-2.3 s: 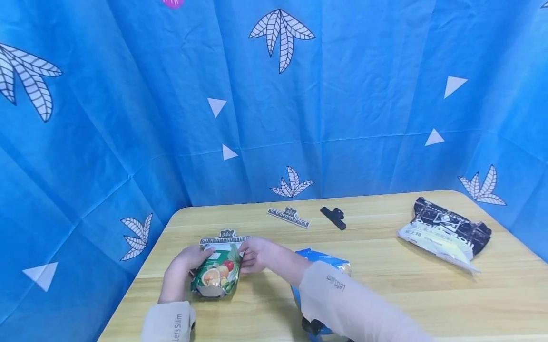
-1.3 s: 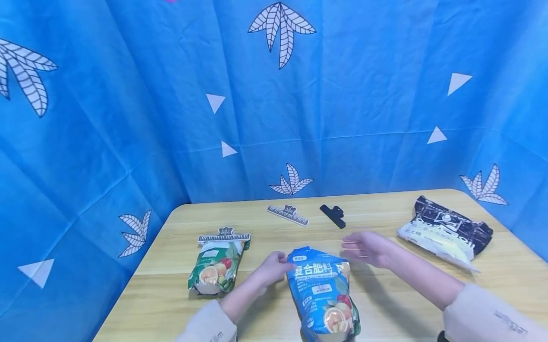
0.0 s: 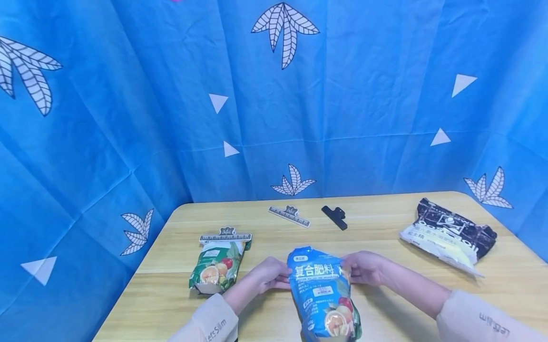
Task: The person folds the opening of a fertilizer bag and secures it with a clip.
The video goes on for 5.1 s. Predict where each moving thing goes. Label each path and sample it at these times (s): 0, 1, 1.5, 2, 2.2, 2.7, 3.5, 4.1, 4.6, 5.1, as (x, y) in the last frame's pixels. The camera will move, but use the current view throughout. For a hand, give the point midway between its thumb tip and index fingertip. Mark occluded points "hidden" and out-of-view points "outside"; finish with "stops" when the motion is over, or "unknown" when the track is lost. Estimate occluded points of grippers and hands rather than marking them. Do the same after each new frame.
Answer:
blue fertilizer bag: (324, 293) (318, 271) (317, 261) (316, 249) (314, 244) (312, 246) (313, 245) (312, 247) (314, 256) (313, 258)
left hand: (290, 273) (285, 246) (285, 234) (283, 226) (282, 225) (284, 230) (284, 228) (301, 224) (306, 231) (307, 235)
right hand: (336, 267) (334, 240) (339, 227) (340, 221) (340, 221) (340, 224) (339, 224) (327, 227) (323, 232) (319, 234)

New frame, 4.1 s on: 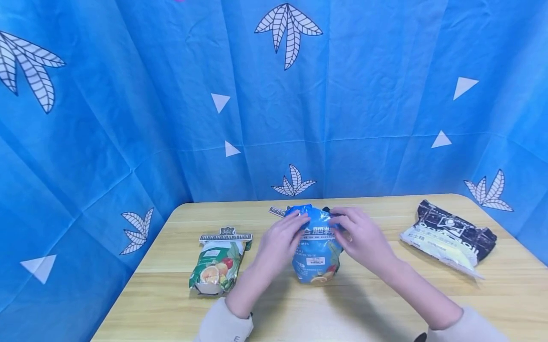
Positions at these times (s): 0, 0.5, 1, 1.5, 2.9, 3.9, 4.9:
blue fertilizer bag: (315, 247) (316, 256) stops
left hand: (302, 224) (307, 231) (308, 235) (310, 242) (313, 242) (307, 235) (297, 235)
right hand: (328, 228) (324, 233) (320, 234) (313, 242) (313, 242) (321, 236) (331, 233)

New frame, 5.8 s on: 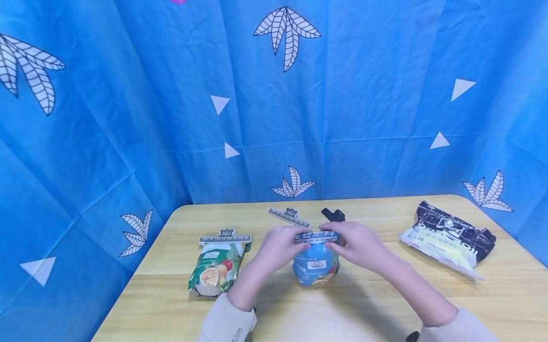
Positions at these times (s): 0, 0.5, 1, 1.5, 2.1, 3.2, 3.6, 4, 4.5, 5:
left hand: (307, 240) (313, 246) (312, 247) (311, 247) (311, 244) (310, 238) (309, 241) (309, 247) (311, 249) (311, 252)
right hand: (320, 238) (317, 247) (316, 247) (315, 246) (316, 245) (319, 240) (322, 241) (321, 244) (318, 249) (317, 252)

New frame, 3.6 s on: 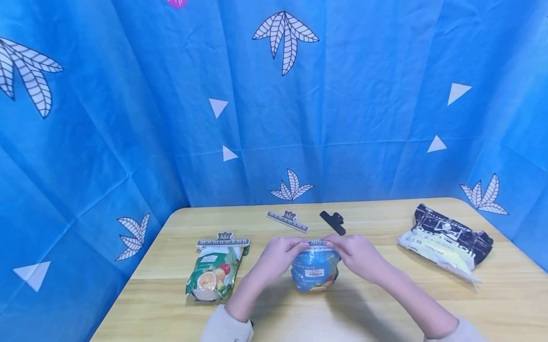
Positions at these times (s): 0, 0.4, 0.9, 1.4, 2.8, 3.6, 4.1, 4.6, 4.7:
blue fertilizer bag: (314, 267) (314, 267) (314, 268) (314, 270) (304, 273) stops
left hand: (307, 244) (307, 251) (309, 253) (310, 255) (299, 257) (299, 265) (296, 255) (288, 252) (289, 252)
right hand: (321, 244) (320, 247) (316, 252) (316, 256) (305, 256) (306, 260) (312, 257) (316, 253) (317, 253)

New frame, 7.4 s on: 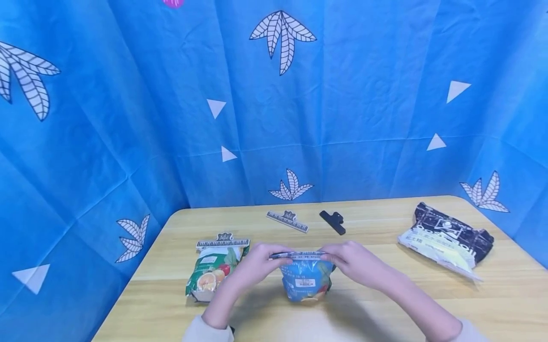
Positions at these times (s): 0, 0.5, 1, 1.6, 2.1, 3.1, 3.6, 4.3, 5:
black bag clip: (333, 221) (333, 221) (333, 221) (332, 222) (338, 225) (334, 211) (323, 214) (320, 233) (302, 246)
right hand: (313, 258) (316, 240) (329, 196) (335, 220) (341, 221) (339, 208) (331, 210) (330, 233) (309, 247)

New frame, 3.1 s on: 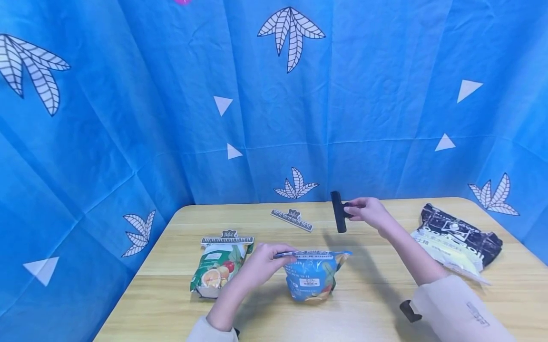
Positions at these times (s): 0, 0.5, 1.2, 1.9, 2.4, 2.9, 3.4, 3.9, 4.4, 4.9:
blue fertilizer bag: (311, 276) (311, 276) (310, 276) (310, 277) (309, 277) (308, 277) (310, 277) (311, 276) (311, 276) (310, 261)
black bag clip: (340, 211) (331, 213) (327, 232) (309, 245) (295, 252) (292, 253) (309, 251) (312, 251) (311, 252) (310, 229)
left hand: (295, 258) (295, 258) (294, 258) (295, 258) (294, 259) (295, 260) (294, 260) (285, 259) (292, 273) (290, 257)
right hand: (344, 207) (337, 210) (336, 233) (314, 246) (309, 251) (307, 249) (306, 254) (332, 256) (323, 276) (319, 257)

